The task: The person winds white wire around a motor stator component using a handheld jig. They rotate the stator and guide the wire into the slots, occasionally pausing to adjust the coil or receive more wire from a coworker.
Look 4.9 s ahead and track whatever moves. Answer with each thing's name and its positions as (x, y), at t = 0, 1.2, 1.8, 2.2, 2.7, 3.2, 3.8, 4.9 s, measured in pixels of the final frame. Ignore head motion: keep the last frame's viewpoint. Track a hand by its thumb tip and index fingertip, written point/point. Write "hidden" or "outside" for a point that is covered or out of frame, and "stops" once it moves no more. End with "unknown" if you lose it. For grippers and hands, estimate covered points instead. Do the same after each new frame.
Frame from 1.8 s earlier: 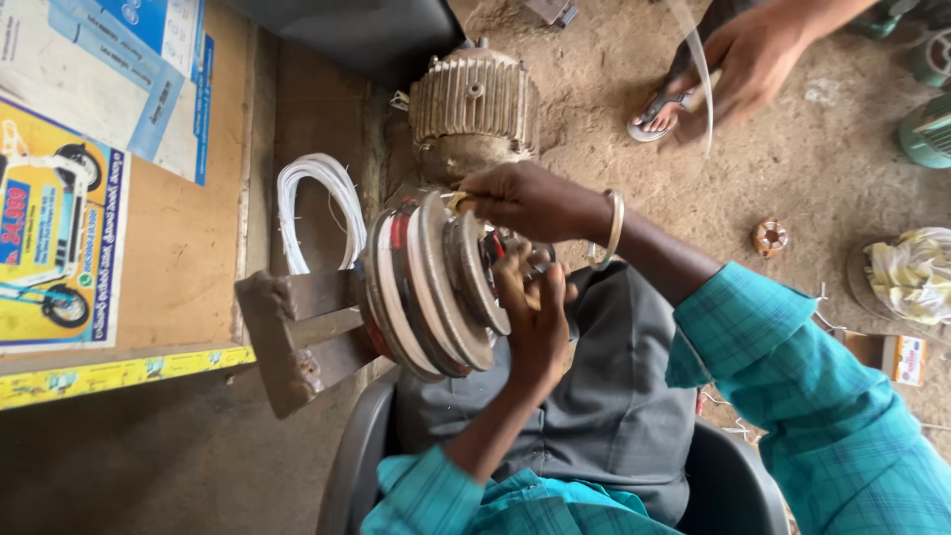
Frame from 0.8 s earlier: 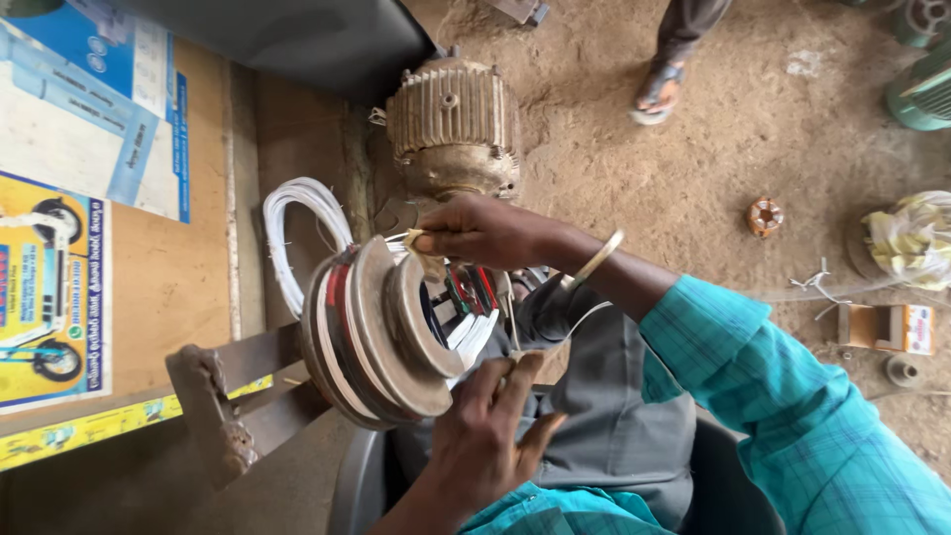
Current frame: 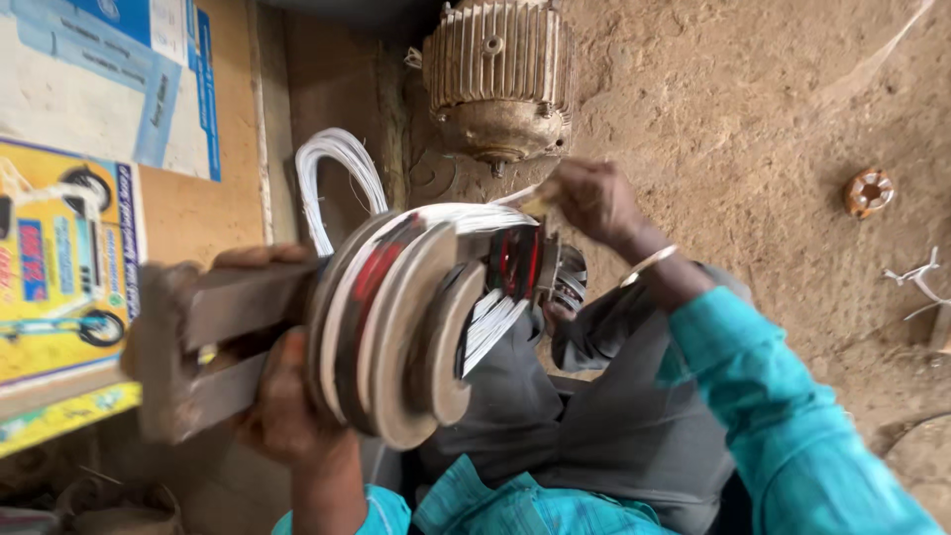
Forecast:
metal coil winding jig with grooved discs: (386, 315) (413, 192) (416, 180) (457, 107) (485, 98) (514, 92) (489, 118) (462, 94)
long white wire strand: (847, 82) (805, 174) (757, 118) (788, 166) (834, 167) (861, 195) outside outside
small yellow cloth pad: (541, 198) hidden hidden (554, 251) (558, 258) hidden hidden hidden
left hand: (293, 346)/(208, 290) (306, 196)/(193, 139) (297, 181)/(184, 122) (313, 77)/(177, 24) (350, 60)/(223, 32) (387, 62)/outside (372, 106)/(233, 36) (341, 68)/(206, 2)
right hand: (551, 177)/(558, 193) (563, 185)/(571, 202) (550, 206)/(551, 204) (569, 242)/(560, 254) (572, 247)/(562, 247) (650, 291)/(626, 287) (547, 76)/(540, 62) (582, 95)/(588, 65)

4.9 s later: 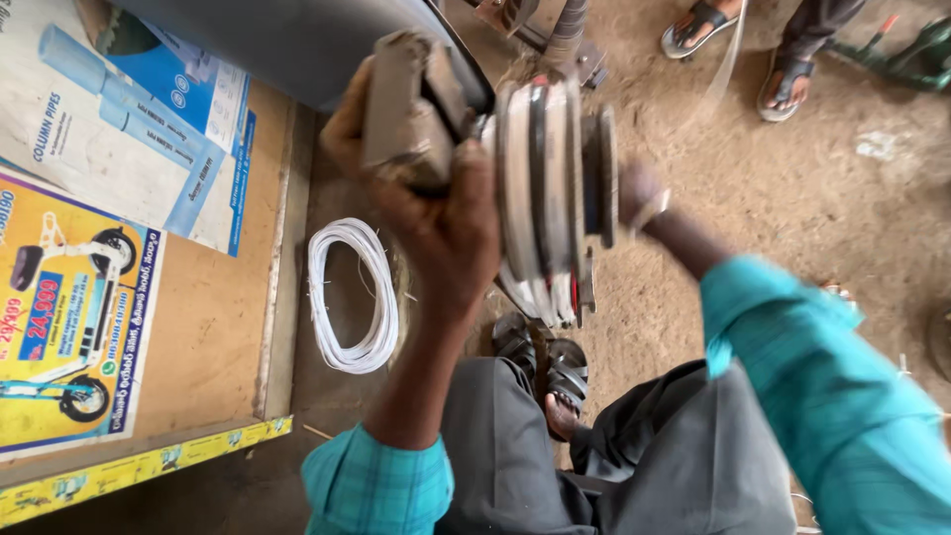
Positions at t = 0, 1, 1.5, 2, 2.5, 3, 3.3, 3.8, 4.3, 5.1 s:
metal coil winding jig with grooved discs: (523, 186) (537, 197) (531, 168) (553, 198) (521, 178) (558, 195) (520, 188) (557, 176) (534, 196) (578, 199)
long white wire strand: (727, 67) (696, 96) (805, 287) (782, 253) (763, 225) (588, 38) (711, 318) hidden hidden (602, 51)
left hand: (464, 146)/(379, 83) (477, 167)/(396, 100) (452, 117)/(366, 53) (489, 165)/(404, 96) (437, 117)/(341, 60) (496, 157)/(417, 95) (445, 157)/(356, 112) (499, 128)/(415, 62) (471, 171)/(389, 115) (515, 161)/(443, 94)
right hand: (594, 203)/(599, 179) (584, 187)/(591, 175) (649, 323)/(667, 326) (600, 117)/(605, 91) (615, 348)/(620, 338) (618, 80)/(621, 54) (576, 305)/(579, 309) (666, 233)/(711, 225) (586, 255)/(589, 249) (648, 42)/(653, 41)

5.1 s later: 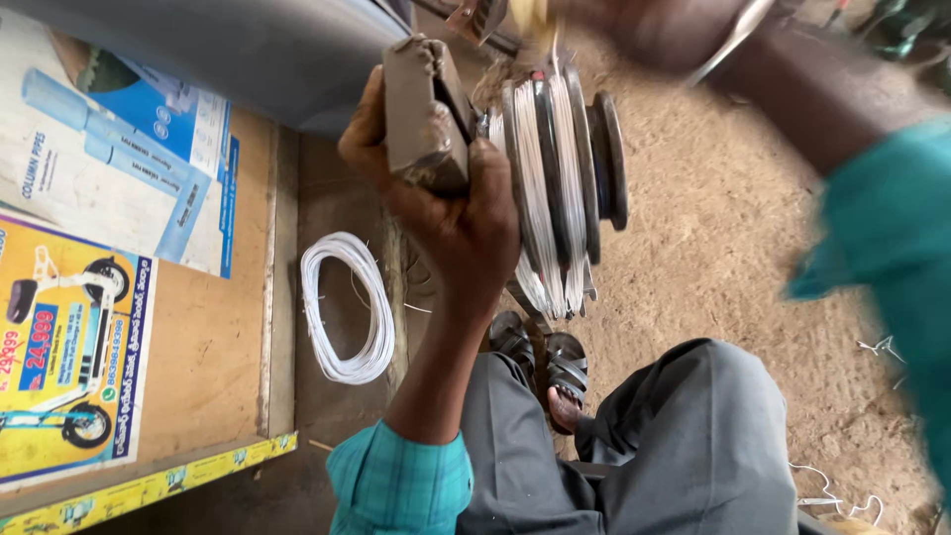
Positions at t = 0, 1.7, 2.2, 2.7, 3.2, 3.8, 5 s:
metal coil winding jig with grooved discs: (535, 178) (547, 171) (531, 155) (531, 166) (554, 165) (522, 162) (511, 164)
long white wire strand: (557, 45) hidden (649, 212) (616, 205) (587, 21) (687, 187) (673, 153)
small yellow cloth pad: (529, 15) hidden hidden hidden (616, 5) hidden hidden
left hand: (474, 149)/(395, 90) (491, 135)/(418, 76) (460, 109)/(376, 62) (459, 114)/(383, 58) (491, 125)/(423, 69) (445, 106)/(361, 55) (432, 114)/(352, 59)

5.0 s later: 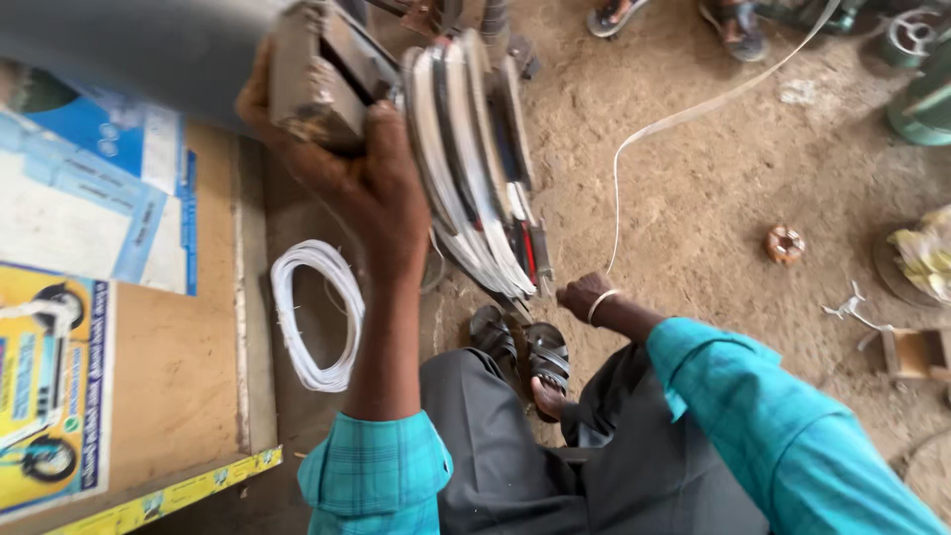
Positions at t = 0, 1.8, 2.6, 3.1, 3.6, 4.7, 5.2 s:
metal coil winding jig with grooved discs: (458, 160) (476, 167) (490, 148) (444, 148) (479, 155) (480, 148) (441, 145)
long white wire strand: (632, 140) (602, 114) (530, 21) (616, 159) hidden (507, 21) (660, 174)
small yellow cloth pad: hidden hidden outside (551, 306) hidden outside hidden
left hand: (373, 115)/(280, 64) (414, 141)/(319, 79) (429, 122)/(345, 61) (359, 106)/(264, 67) (416, 128)/(324, 71) (411, 115)/(323, 59) (360, 104)/(261, 63)
right hand: (560, 303)/(562, 301) (547, 229)/(547, 227) (591, 22)/(599, 24) (552, 315)/(560, 308) unknown

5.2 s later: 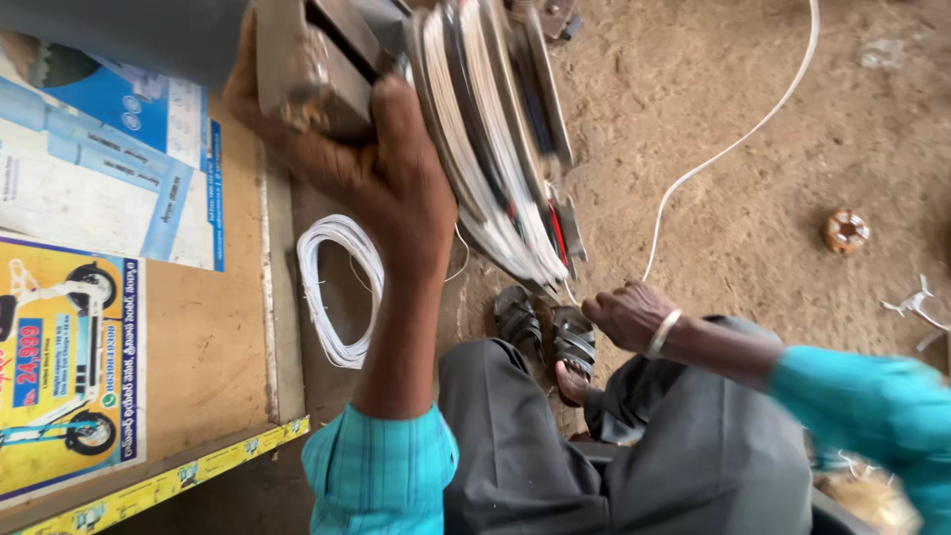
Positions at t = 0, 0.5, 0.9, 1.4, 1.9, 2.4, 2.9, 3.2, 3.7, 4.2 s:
metal coil winding jig with grooved discs: (468, 141) (526, 159) (482, 159) (499, 148) (468, 165) (501, 137) (501, 193) (515, 162) (516, 163) (547, 162)
long white wire strand: (713, 158) (687, 136) (669, 121) (667, 122) (665, 124) outside (648, 77) (677, 140) (648, 134) outside
small yellow cloth pad: hidden hidden hidden (581, 55) (580, 116) (580, 174) (579, 265) (578, 295) (578, 323) outside
left hand: (377, 93)/(262, 49) (450, 126)/(342, 67) (391, 135)/(266, 93) (417, 105)/(309, 56) (383, 147)/(264, 119) (424, 88)/(316, 37) (433, 166)/(323, 105) (435, 126)/(332, 66) (433, 113)/(341, 54) (469, 125)/(378, 64)

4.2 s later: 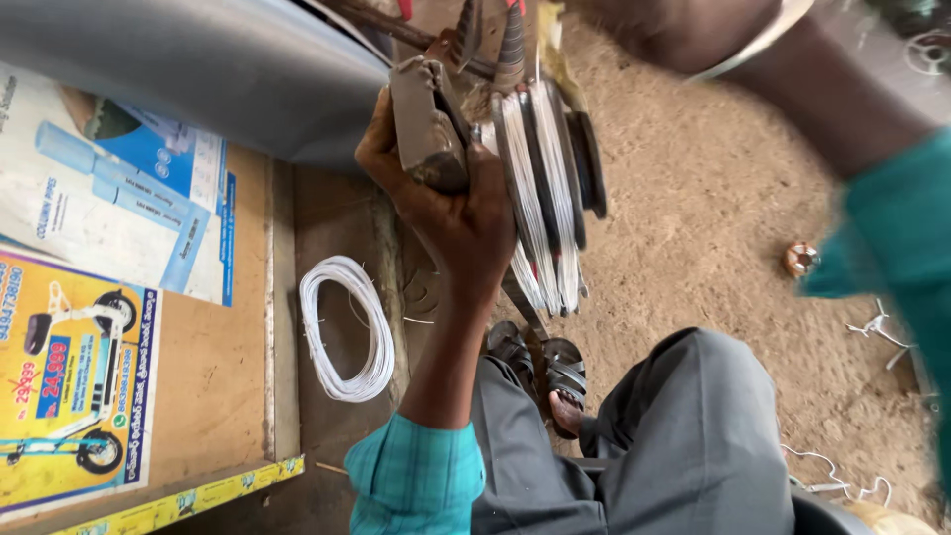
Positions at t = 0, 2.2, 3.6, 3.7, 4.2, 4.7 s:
metal coil winding jig with grooved discs: (526, 181) (525, 198) (501, 163) (514, 164) (500, 191) (456, 190)
long white wire strand: (538, 62) (628, 18) (658, 152) (746, 74) (668, 20) (643, 164)
small yellow cloth pad: (554, 48) hidden hidden hidden (590, 108) (568, 326)
left hand: (465, 156)/(398, 109) (471, 174)/(403, 126) (439, 120)/(370, 85) (450, 124)/(384, 82) (444, 170)/(380, 111) (387, 164)/(296, 155)
right hand: (586, 67)/(594, 45) (556, 120)/(545, 116) (615, 320)/(612, 308) (619, 217)/(649, 221) (589, 114)/(587, 101) (580, 336)/(576, 333)

